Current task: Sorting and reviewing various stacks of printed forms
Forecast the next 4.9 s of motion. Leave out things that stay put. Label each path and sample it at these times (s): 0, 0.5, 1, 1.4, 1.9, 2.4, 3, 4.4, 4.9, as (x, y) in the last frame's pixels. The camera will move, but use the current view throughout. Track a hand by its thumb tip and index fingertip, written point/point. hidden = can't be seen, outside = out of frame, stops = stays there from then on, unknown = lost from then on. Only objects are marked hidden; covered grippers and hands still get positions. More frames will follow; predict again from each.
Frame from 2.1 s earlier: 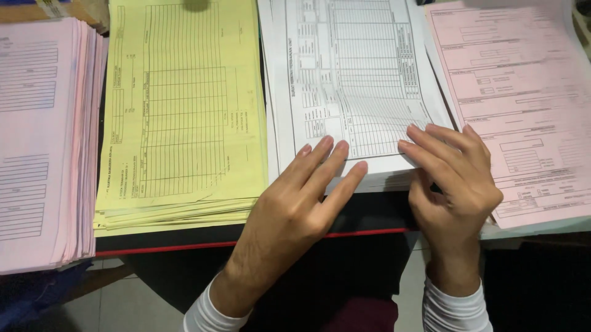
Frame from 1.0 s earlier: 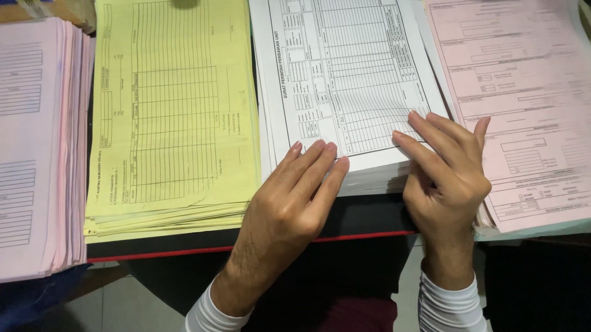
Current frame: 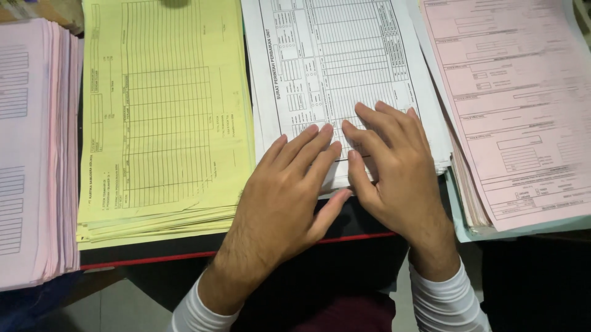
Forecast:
pink printed form: (515, 106) (515, 106) (515, 106) (515, 106) (515, 106) (515, 106) (515, 106) (536, 113) (517, 123)
left hand: (348, 193)/(339, 145) (351, 99)/(354, 61) (368, 77)/(348, 4) (353, 57)/(348, 5) (357, 36)/outside (360, 122)/(356, 65) (340, 157)/(336, 100) (535, 211)/(532, 218) (547, 207)/(543, 219)
right hand: (353, 152)/(343, 129) (339, 166)/(345, 131) (337, 199)/(358, 133) (332, 138)/(355, 80) (341, 167)/(363, 104) (340, 167)/(376, 103) (337, 192)/(371, 120) (549, 238)/(547, 207) (550, 235)/(551, 219)

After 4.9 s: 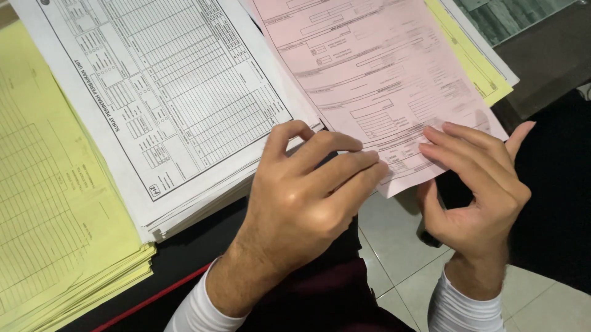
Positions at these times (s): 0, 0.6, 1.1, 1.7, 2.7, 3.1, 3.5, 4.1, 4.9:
pink printed form: (369, 65) (318, 91) (193, 175) (81, 211) (90, 277) (10, 310) outside outside outside
left hand: (374, 158)/(379, 168) (246, 240)/(196, 235) (227, 261)/(209, 228) outside outside outside outside outside outside
right hand: (424, 165)/(420, 151) (378, 183)/(377, 203) outside/(174, 310) (276, 283)/(231, 254) outside/(169, 310) outside outside outside outside

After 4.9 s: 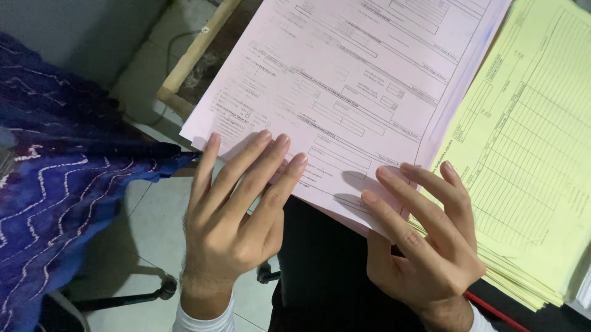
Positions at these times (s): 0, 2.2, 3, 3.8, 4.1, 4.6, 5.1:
pink printed form: (356, 78) (337, 77) stops
left hand: (271, 181)/(301, 161) (322, 201)/(317, 183) (336, 138)/(348, 74) (374, 177)/(351, 75) (347, 176)/(350, 84) (554, 331)/outside outside

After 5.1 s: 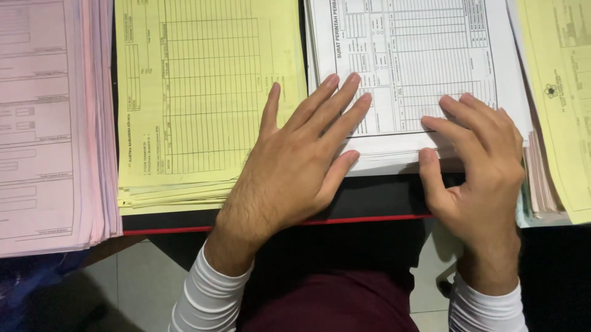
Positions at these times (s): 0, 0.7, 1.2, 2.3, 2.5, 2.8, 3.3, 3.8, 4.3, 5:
white form with long ruled table: (411, 51) (411, 51) (411, 51) (414, 47) (415, 47) (399, 55) (381, 65) (412, 53) (421, 39) (421, 39)
yellow form with flower logo: (563, 88) (563, 88) (563, 88) (563, 88) (563, 88) (563, 88) (563, 88) (563, 88) (563, 88) outside
left hand: (356, 154)/(368, 96) (358, 152)/(375, 107) (366, 155)/(371, 116) (353, 126)/(384, 107) (342, 127)/(387, 111) (358, 147)/(366, 141) (316, 172)/(326, 163) (345, 151)/(354, 142) (412, 166)/(421, 118) (422, 174)/(427, 126)
right hand: (429, 145)/(428, 123) (424, 146)/(427, 124) (421, 147)/(426, 122) (430, 146)/(437, 121) (440, 147)/(447, 128) (444, 150)/(449, 143) (478, 176)/(459, 155) (505, 139)/(494, 126) (500, 147)/(494, 123) outside

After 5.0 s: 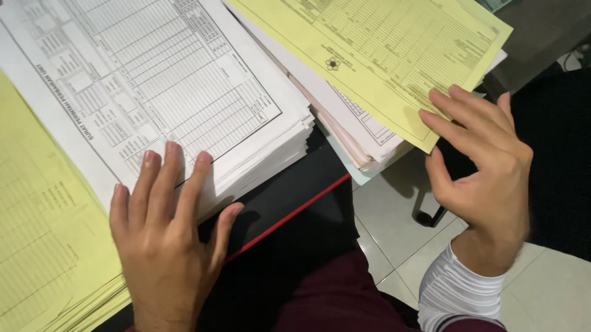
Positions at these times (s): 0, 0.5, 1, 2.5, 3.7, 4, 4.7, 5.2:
yellow form with flower logo: (388, 41) (373, 66) (273, 111) outside (2, 205) (8, 212) stops
white form with round logo: (369, 124) (369, 124) (369, 124) (369, 124) (369, 124) (369, 124) (369, 124) (364, 46)
left hand: (238, 197)/(205, 157) (339, 166)/(369, 157) (218, 229)/(229, 227) outside (64, 319)/(25, 309) (84, 314)/(29, 301) (261, 213)/(246, 188) (358, 147)/(364, 148)
right hand: (436, 143)/(420, 117) (380, 164)/(384, 177) (404, 157)/(383, 171) (77, 290)/(71, 299) (90, 285)/(78, 289) (144, 264)/(145, 273) (368, 133)/(370, 122) (389, 144)/(381, 125)

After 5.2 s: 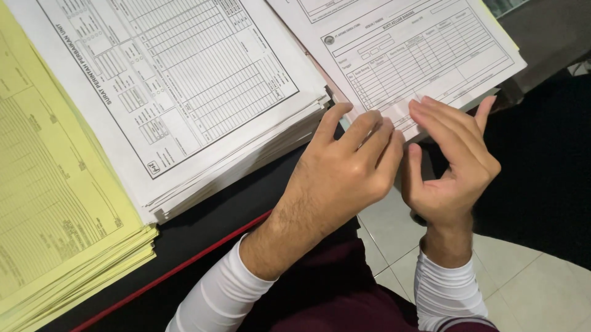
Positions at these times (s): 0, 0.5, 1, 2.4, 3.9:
white form with round logo: (397, 32) (398, 38) (389, 33) (141, 69) (139, 53)
left hand: (386, 131)/(391, 133) (384, 127)/(380, 165) (405, 140)/(404, 161) (179, 199)/(189, 194) (193, 171)/(187, 160)
right hand: (414, 132)/(408, 113) (420, 139)/(413, 131) (444, 124)/(425, 125) (317, 116)/(289, 116) (233, 148)/(217, 130)

